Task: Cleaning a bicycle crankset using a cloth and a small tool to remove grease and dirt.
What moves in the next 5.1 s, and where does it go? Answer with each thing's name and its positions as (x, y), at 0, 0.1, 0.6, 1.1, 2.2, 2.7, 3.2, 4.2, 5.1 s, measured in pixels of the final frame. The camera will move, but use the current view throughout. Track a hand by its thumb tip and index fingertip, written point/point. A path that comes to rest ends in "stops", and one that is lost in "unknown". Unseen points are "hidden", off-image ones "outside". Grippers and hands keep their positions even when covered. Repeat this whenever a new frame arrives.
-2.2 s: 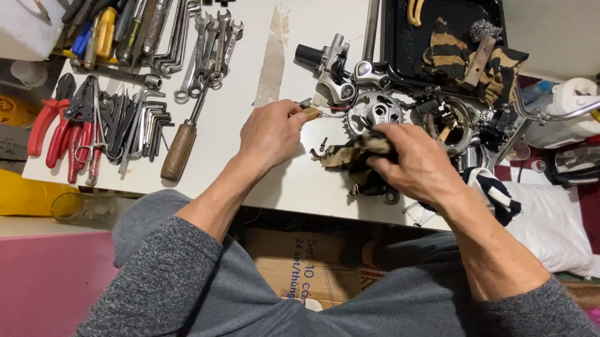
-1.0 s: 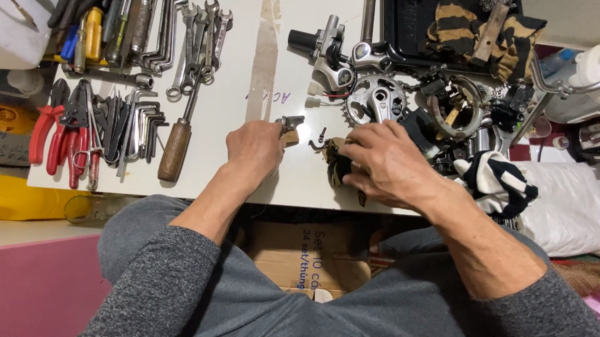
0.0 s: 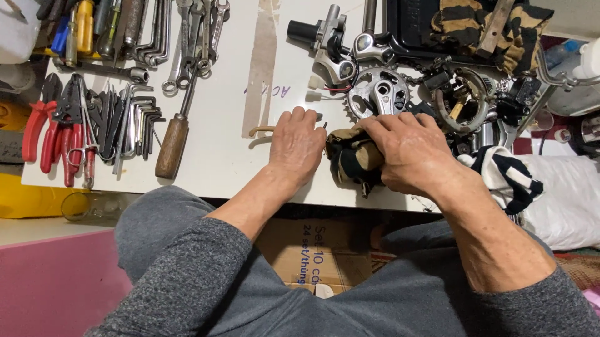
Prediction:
black and tan striped cloth: (354, 158) (355, 156) (363, 132) (406, 112) (408, 139) (424, 128) (413, 114) (466, 110) (412, 127)
small curved metal clamp: (321, 142) (322, 142) (329, 141) (361, 134) hidden (367, 132) (367, 137) (391, 102) (394, 114)
left hand: (311, 140)/(313, 144) (311, 141)/(313, 144) (332, 130)/(333, 127) (353, 138)/(363, 135) (363, 144)/(370, 141) (357, 139)/(365, 137) (361, 139)/(371, 137) (374, 130)/(375, 122) (376, 120)/(386, 111)
right hand: (393, 162)/(362, 125) (392, 159)/(364, 127) (386, 139)/(369, 108) (405, 95)/(418, 69) (396, 140)/(403, 119) (418, 129)/(403, 115) (417, 91)/(399, 80) (557, 126)/(433, 67) (394, 116)/(374, 121)

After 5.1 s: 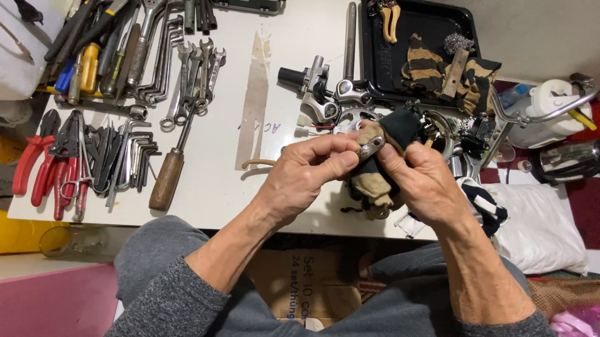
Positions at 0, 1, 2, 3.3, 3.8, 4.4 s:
black and tan striped cloth: (386, 157) (378, 150) (379, 160) (380, 147) (375, 145) (374, 140)
left hand: (356, 152)/(364, 144) (351, 150)/(359, 148) (365, 167)/(372, 166) (354, 157)/(357, 159) (355, 159)/(364, 164) (360, 163)/(363, 166)
right hand: (370, 148)/(354, 153) (376, 154)/(384, 153) (381, 139)/(383, 127) (394, 120)/(388, 120) (387, 116)/(386, 110) (372, 141)/(381, 127)

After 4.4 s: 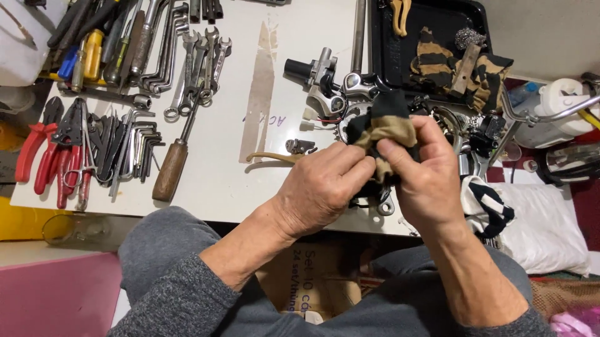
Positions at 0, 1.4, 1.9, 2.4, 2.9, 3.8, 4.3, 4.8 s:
black and tan striped cloth: (384, 139) (379, 154) (382, 150) (397, 139) (378, 147) (367, 145) (373, 148) (389, 145)
small curved metal clamp: hidden (369, 161) (364, 150) (371, 149) (352, 142) hidden hidden (358, 149)
left hand: (370, 162)/(373, 165) (363, 161)/(370, 156) (354, 145)/(358, 139) (379, 166)/(372, 135) (359, 146)/(351, 126) (346, 167)/(368, 140) (350, 175)/(372, 125) (360, 163)/(364, 131)
right hand: (382, 140)/(392, 125) (382, 151)/(391, 131) (376, 154)/(391, 130) (391, 138)/(410, 122) (368, 152)/(391, 132) (367, 148)/(368, 138) (374, 144)/(385, 140) (401, 131)/(390, 138)

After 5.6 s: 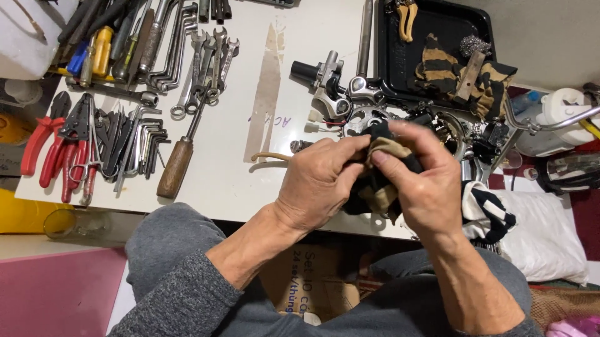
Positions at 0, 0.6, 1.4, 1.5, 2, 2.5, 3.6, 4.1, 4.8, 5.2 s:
black and tan striped cloth: (380, 170) (378, 170) (390, 153) (390, 154) (374, 164) (382, 155) (380, 178) (369, 183) (366, 187) (375, 191)
small curved metal clamp: hidden hidden (364, 147) (363, 149) (363, 159) (363, 169) (335, 159) (338, 163) (352, 157) (357, 159)
left hand: (358, 163)/(372, 139) (357, 164)/(368, 139) (366, 161)/(371, 132) (361, 159)/(370, 136) (361, 169)/(363, 168) (363, 181)/(367, 165) (364, 164)/(366, 141) (371, 166)/(368, 158) (345, 173)/(360, 136) (365, 171)/(364, 165)
right hand: (375, 155)/(383, 126) (368, 157)/(376, 146) (404, 136)/(410, 119) (394, 147)/(405, 121) (371, 149)/(373, 132) (388, 135)/(395, 118) (401, 148)/(395, 156) (376, 169)/(371, 162) (363, 167)/(357, 154) (382, 171)/(380, 162)

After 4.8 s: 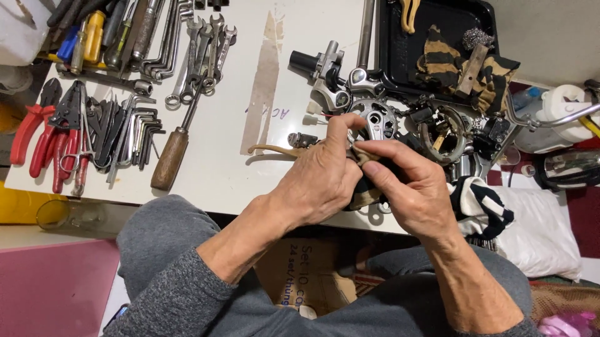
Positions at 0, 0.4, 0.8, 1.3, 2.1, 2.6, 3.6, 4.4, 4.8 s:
black and tan striped cloth: (366, 180) (374, 184) (373, 184) (371, 185) (372, 187) (377, 176) (378, 187) (376, 181) (378, 181)
small curved metal clamp: (352, 150) (357, 151) (362, 153) (370, 149) (375, 147) (370, 146) hidden hidden hidden
left hand: (344, 166)/(360, 128) (366, 164)/(365, 158) (368, 161)/(367, 148) (370, 159)/(373, 145) (374, 158)/(379, 144) (371, 154)/(373, 141) (377, 171)/(377, 168) (372, 164)/(375, 166) (377, 162)/(380, 161)
right hand: (363, 160)/(357, 146) (383, 164)/(380, 155) (392, 156)/(389, 145) (380, 153)/(383, 138) (385, 146)/(389, 134) (393, 145)/(394, 129) (381, 147)/(381, 143) (382, 139)/(382, 134) (389, 139)/(392, 135)

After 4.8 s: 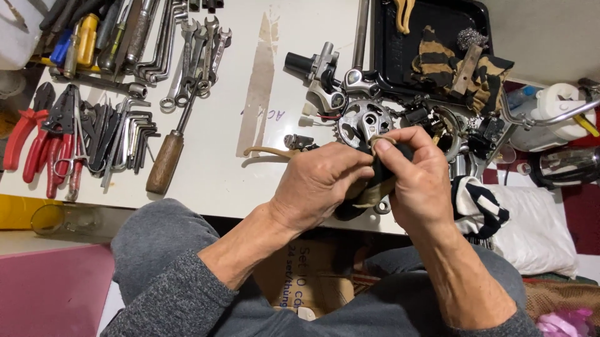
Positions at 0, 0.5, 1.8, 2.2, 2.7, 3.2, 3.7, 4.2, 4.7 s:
black and tan striped cloth: (373, 183) (367, 180) (370, 184) (358, 194) (389, 163) (380, 182) (378, 181) (384, 177) (368, 179)
small curved metal clamp: hidden hidden (357, 154) (352, 158) (356, 161) (362, 167) (362, 172) (363, 175) (358, 162)
left hand: (371, 163)/(374, 162) (358, 152)/(360, 151) (353, 145)/(361, 150) (351, 144)/(360, 153) (354, 151)/(360, 155) (362, 157)/(370, 158) (364, 157)/(368, 151) (366, 161)/(375, 156) (356, 148)/(361, 142)
right hand: (383, 140)/(386, 137) (367, 153)/(373, 146) (365, 148)/(366, 142) (363, 153)/(353, 154) (404, 133)/(411, 124) (382, 140)/(377, 142) (384, 137)/(380, 134) (386, 143)/(388, 133) (368, 157)/(379, 144)

